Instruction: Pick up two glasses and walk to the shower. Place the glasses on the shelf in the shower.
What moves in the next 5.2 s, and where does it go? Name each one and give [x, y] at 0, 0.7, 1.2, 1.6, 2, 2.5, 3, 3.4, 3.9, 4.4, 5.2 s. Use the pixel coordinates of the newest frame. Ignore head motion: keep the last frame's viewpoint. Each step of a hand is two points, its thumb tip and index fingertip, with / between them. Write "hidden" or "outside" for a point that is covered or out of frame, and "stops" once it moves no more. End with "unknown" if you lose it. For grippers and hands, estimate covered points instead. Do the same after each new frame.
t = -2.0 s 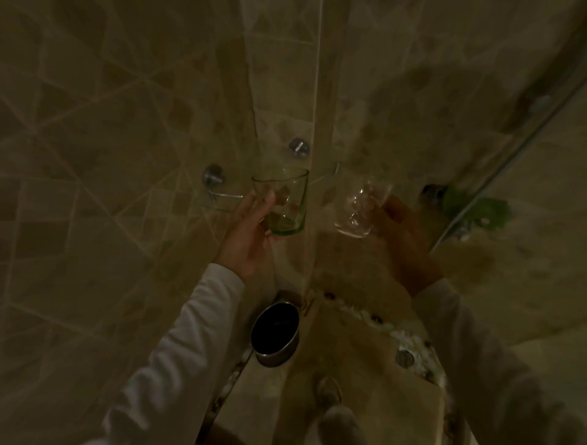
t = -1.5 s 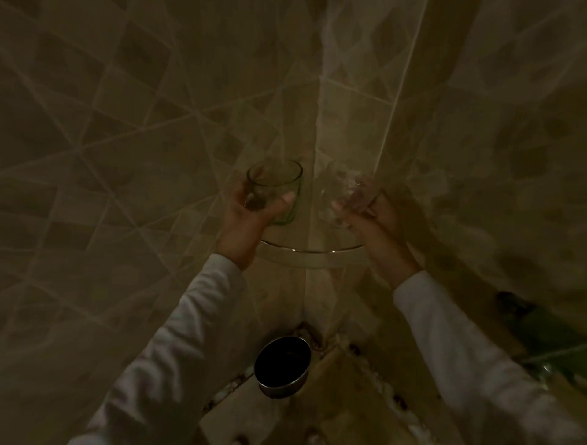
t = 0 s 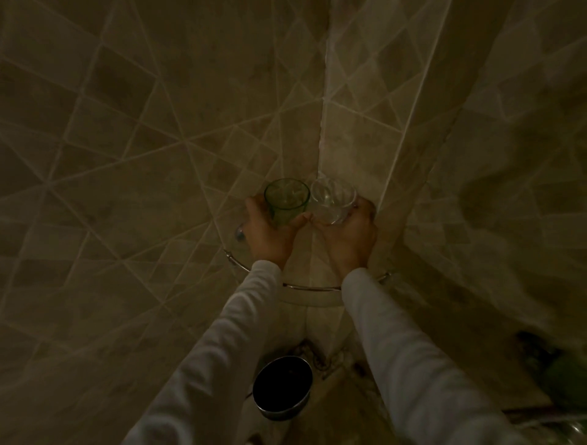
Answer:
clear drinking glass: [332, 199] [331, 205] [337, 217] [337, 217] hidden hidden hidden hidden hidden hidden hidden
left hand: [311, 216]/[272, 205] [313, 225]/[269, 203] [274, 302]/[241, 276] outside outside unknown
right hand: [306, 212]/[352, 196] [309, 222]/[343, 216] [284, 298]/[311, 260] outside/[168, 383] outside unknown

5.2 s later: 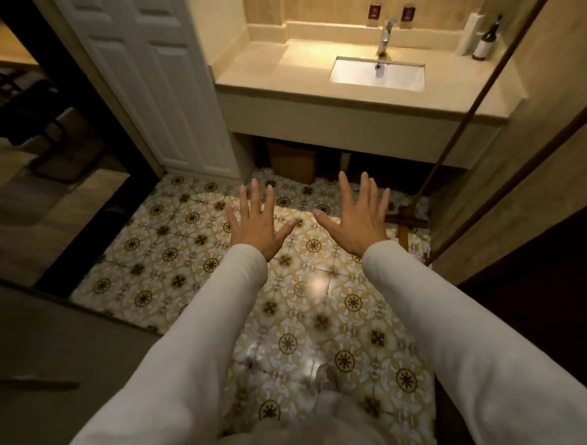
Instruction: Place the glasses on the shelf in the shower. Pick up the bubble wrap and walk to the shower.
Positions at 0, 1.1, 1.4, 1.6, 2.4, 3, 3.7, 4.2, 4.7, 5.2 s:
clear bubble wrap sheet: [257, 62] [257, 62] [257, 62] [257, 62] [257, 62] [257, 62] [267, 46] [276, 29] [299, 33] [338, 44]
left hand: [294, 216]/[269, 186] [254, 77]/[236, 62] [257, 63]/[240, 51] [260, 52]/[245, 43] [252, 46]/[240, 39] [250, 47]/[243, 47] [255, 29]/[257, 44] [262, 13]/[263, 14] [294, 2]/[294, 12] [317, 27]/[309, 42]
right hand: [317, 208]/[344, 173] [277, 77]/[294, 59] [277, 61]/[293, 46] [279, 50]/[293, 36] [268, 37]/[280, 31] [267, 49]/[282, 54] [279, 9]/[275, 12] [285, 19]/[286, 32] [320, 10]/[316, 17] [366, 23]/[358, 25]

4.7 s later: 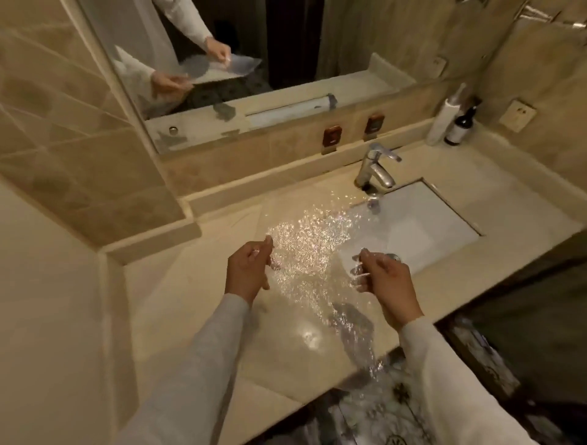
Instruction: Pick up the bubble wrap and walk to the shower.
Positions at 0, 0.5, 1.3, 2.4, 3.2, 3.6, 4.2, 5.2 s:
clear bubble wrap sheet: [314, 289] [486, 334] outside outside hidden hidden hidden hidden
left hand: [270, 238]/[273, 251] [425, 323]/[408, 349] outside outside unknown
right hand: [363, 251]/[353, 260] outside outside outside unknown

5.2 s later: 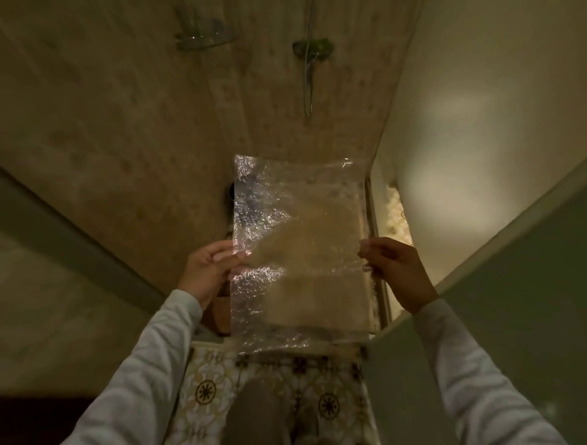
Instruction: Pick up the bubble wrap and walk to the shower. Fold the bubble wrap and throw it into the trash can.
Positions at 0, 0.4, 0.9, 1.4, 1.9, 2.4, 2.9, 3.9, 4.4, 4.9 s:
clear bubble wrap sheet: [301, 257] [308, 202] [304, 136] [295, 82] [313, 56] [324, 34] [308, 33] [251, 51] [241, 73] [248, 109]
left hand: [242, 260]/[240, 248] [259, 204]/[262, 197] [260, 98]/[272, 114] [259, 45]/[266, 60] [288, 36]/[280, 34] [294, 36]/[295, 30] [272, 26]/[281, 30] [230, 48]/[226, 45] [243, 74]/[240, 73] [233, 106]/[233, 113]
right hand: [364, 251]/[361, 243] [361, 205]/[357, 195] [355, 122]/[348, 112] [341, 64]/[334, 57] [341, 46]/[340, 48] [350, 30]/[347, 27] [338, 25]/[332, 14] [266, 50]/[268, 54] [251, 72]/[250, 74] [239, 110]/[240, 103]

